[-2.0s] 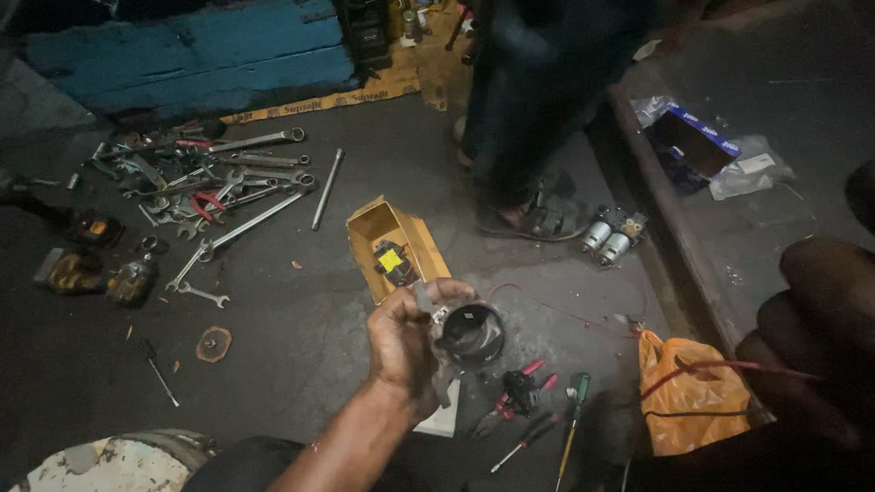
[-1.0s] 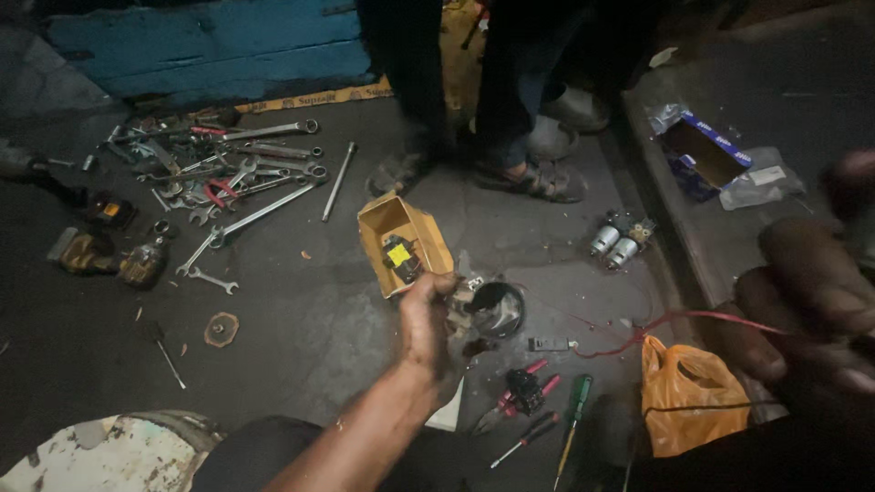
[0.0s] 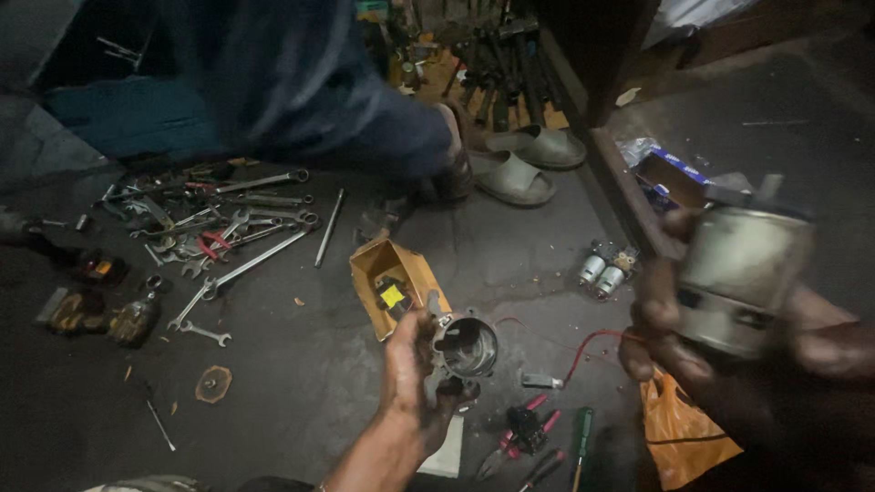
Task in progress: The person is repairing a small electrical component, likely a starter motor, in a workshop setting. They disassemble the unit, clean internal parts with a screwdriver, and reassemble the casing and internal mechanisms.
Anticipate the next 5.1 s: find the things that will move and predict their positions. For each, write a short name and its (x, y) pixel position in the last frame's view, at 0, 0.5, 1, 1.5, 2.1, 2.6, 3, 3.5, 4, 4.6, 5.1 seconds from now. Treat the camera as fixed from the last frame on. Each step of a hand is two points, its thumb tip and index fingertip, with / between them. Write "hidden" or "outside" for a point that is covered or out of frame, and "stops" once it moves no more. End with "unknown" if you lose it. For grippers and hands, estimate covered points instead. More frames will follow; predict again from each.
grey cylindrical motor housing with mounting tabs: (465, 347) (462, 345) (462, 345) (469, 384) (498, 395) (515, 398) (516, 381) (555, 415) (549, 398) (542, 378) (535, 369)
silver DC motor with red wire and black bracket: (738, 277) (633, 282) (604, 287) (646, 302) (669, 337) (620, 307) (608, 322) (669, 341) (671, 348) (606, 349) (594, 337)
left hand: (422, 313)/(451, 322) (417, 310)/(448, 323) (416, 312)/(483, 331) (448, 322)/(499, 341) (460, 332)/(499, 344) (467, 345)/(509, 365) (468, 338)/(521, 366) (539, 366)/(564, 383) (562, 353)/(589, 378) (509, 326)/(547, 354) (502, 326)/(534, 341)
right hand: (799, 337)/(673, 223) (676, 324)/(602, 272) (615, 349)/(575, 284) (649, 384)/(589, 293) (669, 391)/(616, 292) (635, 355)/(585, 290) (586, 381)/(575, 290) (750, 374)/(607, 301) (791, 464)/(647, 328) (590, 399)/(586, 303) (589, 393)/(582, 291)

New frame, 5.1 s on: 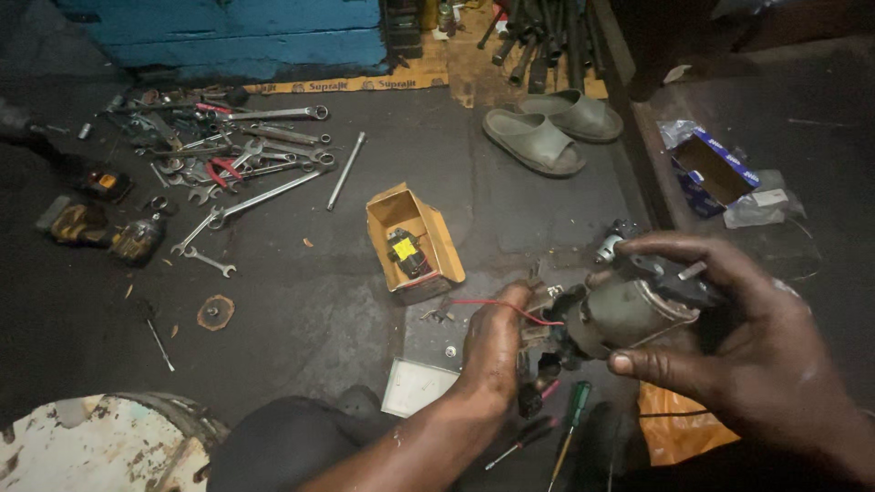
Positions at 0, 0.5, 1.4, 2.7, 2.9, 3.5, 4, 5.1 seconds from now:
grey cylindrical motor housing with mounting tabs: (554, 335) (553, 332) (546, 325) (536, 328) (533, 327) (539, 339) (544, 346) (538, 335)
silver DC motor with red wire and black bracket: (632, 307) (635, 304) (624, 311) (580, 314) (578, 320) (577, 333) (573, 344) (568, 332)
left hand: (527, 288)/(556, 307) (520, 290)/(545, 303) (504, 254)/(563, 306) (506, 257)/(548, 298) (493, 259)/(545, 308) (511, 260)/(548, 311) (523, 268)/(558, 325) (504, 262)/(543, 285)
right hand: (617, 362)/(625, 261) (620, 359)/(639, 249) (611, 365)/(615, 260) (575, 368)/(555, 284) (579, 380)/(552, 300) (591, 373)/(561, 322) (600, 382)/(569, 331) (550, 380)/(586, 292)

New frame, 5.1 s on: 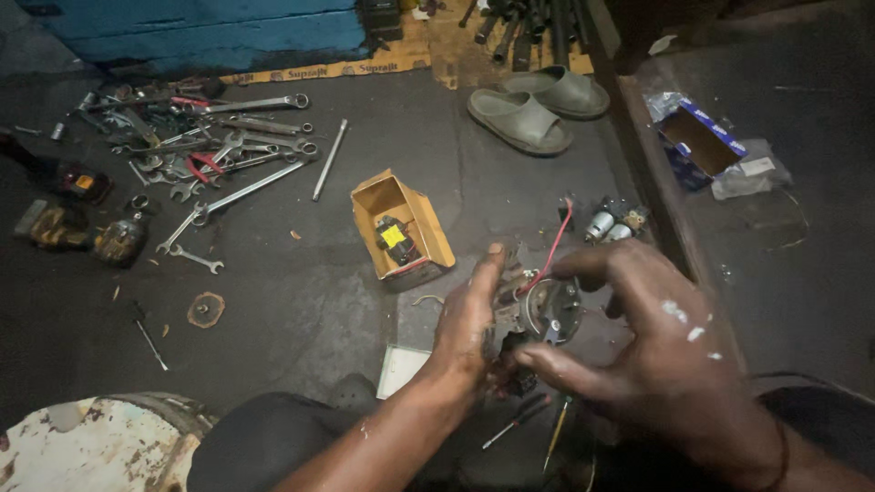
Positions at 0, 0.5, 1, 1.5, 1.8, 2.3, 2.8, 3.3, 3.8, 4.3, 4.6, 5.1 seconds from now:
grey cylindrical motor housing with mounting tabs: (526, 314) (521, 309) (524, 312) (520, 298) (520, 298) (519, 294) (518, 303) (513, 312) (515, 313) (525, 329) (543, 369) (541, 390)
silver DC motor with red wire and black bracket: (554, 310) (545, 305) (543, 307) (543, 289) (542, 290) (540, 288) (537, 298) (534, 309) (536, 309) (551, 323) (581, 386) (563, 410)
left hand: (488, 243)/(531, 265) (484, 247)/(526, 262) (486, 241)/(536, 256) (495, 243)/(530, 269) (492, 245)/(528, 275) (491, 239)/(531, 265) (492, 252)/(523, 261) (489, 265)/(513, 269) (487, 264)/(504, 271) (500, 265)/(525, 291) (530, 264)/(570, 292) (552, 313)/(559, 333)
right hand: (537, 359)/(570, 269) (522, 376)/(567, 262) (523, 372)/(563, 258) (520, 342)/(553, 239) (527, 337)/(556, 238) (518, 354)/(553, 238) (520, 368)/(562, 234) (526, 386)/(543, 250) (516, 377)/(543, 255) (587, 281)/(568, 235) (556, 298)/(541, 282) (546, 288)/(542, 295)

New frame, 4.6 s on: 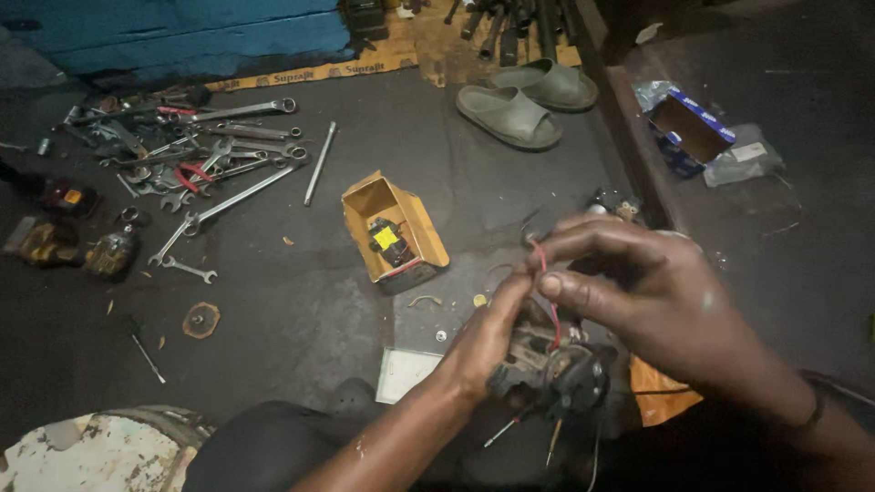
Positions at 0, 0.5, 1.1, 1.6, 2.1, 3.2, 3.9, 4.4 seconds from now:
grey cylindrical motor housing with mounting tabs: (540, 366) (539, 388) (505, 316) (514, 296) (522, 297) (511, 306) (508, 316) (516, 302)
silver DC motor with red wire and black bracket: (580, 381) (562, 406) (524, 313) (553, 293) (552, 295) (544, 304) (540, 312) (555, 298)
left hand: (522, 260)/(565, 287) (547, 310)/(556, 328) (468, 282)/(497, 306) (477, 259)/(520, 277) (496, 260)/(508, 271) (485, 252)/(518, 282) (495, 256)/(524, 280) (507, 254)/(530, 261)
right hand: (550, 294)/(534, 279) (540, 284)/(536, 291) (542, 283)/(537, 251) (515, 345)/(509, 254) (511, 356)/(508, 246) (516, 335)/(511, 267) (510, 343)/(511, 272) (525, 335)/(531, 272)

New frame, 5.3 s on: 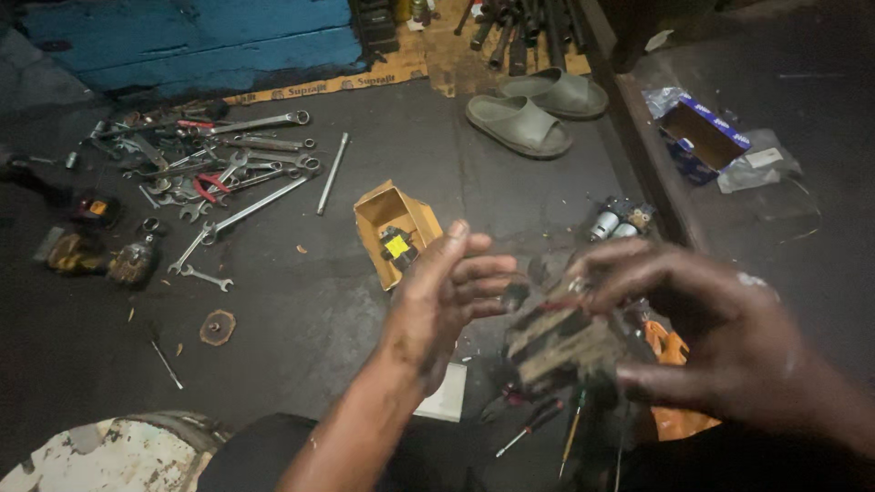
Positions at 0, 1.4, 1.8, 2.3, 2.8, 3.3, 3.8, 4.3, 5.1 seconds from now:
grey cylindrical motor housing with mounting tabs: (563, 342) (538, 325) (531, 337) (516, 324) (481, 278) (471, 284) (462, 271) (493, 299) (474, 282)
silver DC motor with red wire and black bracket: hidden (533, 284) (529, 283) (510, 278) (476, 242) (462, 251) (456, 248) (486, 277) (460, 245)
black plastic pump head: (524, 383) (524, 383) (524, 383) (524, 383) (524, 383) (512, 379) (551, 218) (639, 233) (584, 247)
left hand: (454, 228)/(488, 242) (543, 342)/(545, 352) (509, 276)/(555, 315) (493, 276)/(534, 298) (521, 282)/(478, 250) (538, 299)/(465, 256) (515, 277)/(465, 247) (538, 336)/(497, 269) (521, 292)/(486, 256)
right hand: (605, 376)/(590, 311) (617, 313)/(565, 293) (606, 310)/(559, 287) (600, 269)/(571, 264) (509, 321)/(519, 293) (487, 348)/(503, 336) (572, 201)/(529, 203) (700, 178)/(642, 190) (599, 246)/(604, 230)

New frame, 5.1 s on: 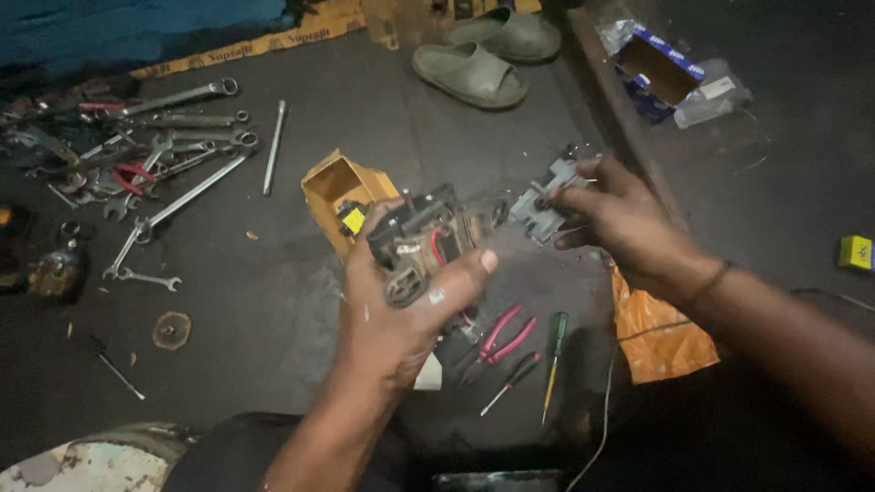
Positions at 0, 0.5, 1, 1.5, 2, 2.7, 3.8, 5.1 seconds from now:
grey cylindrical motor housing with mounting tabs: (435, 257) (420, 302) (373, 307) (365, 320) (449, 333) (440, 264) (447, 267) (476, 277)
silver DC motor with red wire and black bracket: (414, 219) (379, 233) (332, 245) (321, 260) (406, 279) (410, 206) (432, 223) (478, 251)
black plastic pump head: (550, 202) (530, 290) hidden hidden hidden (520, 317) (520, 317) hidden
small round metal bearing: hidden hidden hidden hidden hidden hidden (600, 175) (547, 196)
left hand: (486, 263)/(445, 227) (354, 270)/(419, 222) (287, 274)/(354, 242) (266, 310)/(325, 276) (418, 295)/(401, 259) (380, 210)/(418, 208) (431, 245)/(446, 218) (517, 284)/(490, 228)
right hand: (565, 199)/(568, 181) (502, 293)/(512, 275) (489, 329)/(517, 300) (466, 351)/(475, 314) (482, 289)/(447, 275) (479, 221)/(457, 207) (636, 182)/(589, 170) (580, 186)/(542, 187)

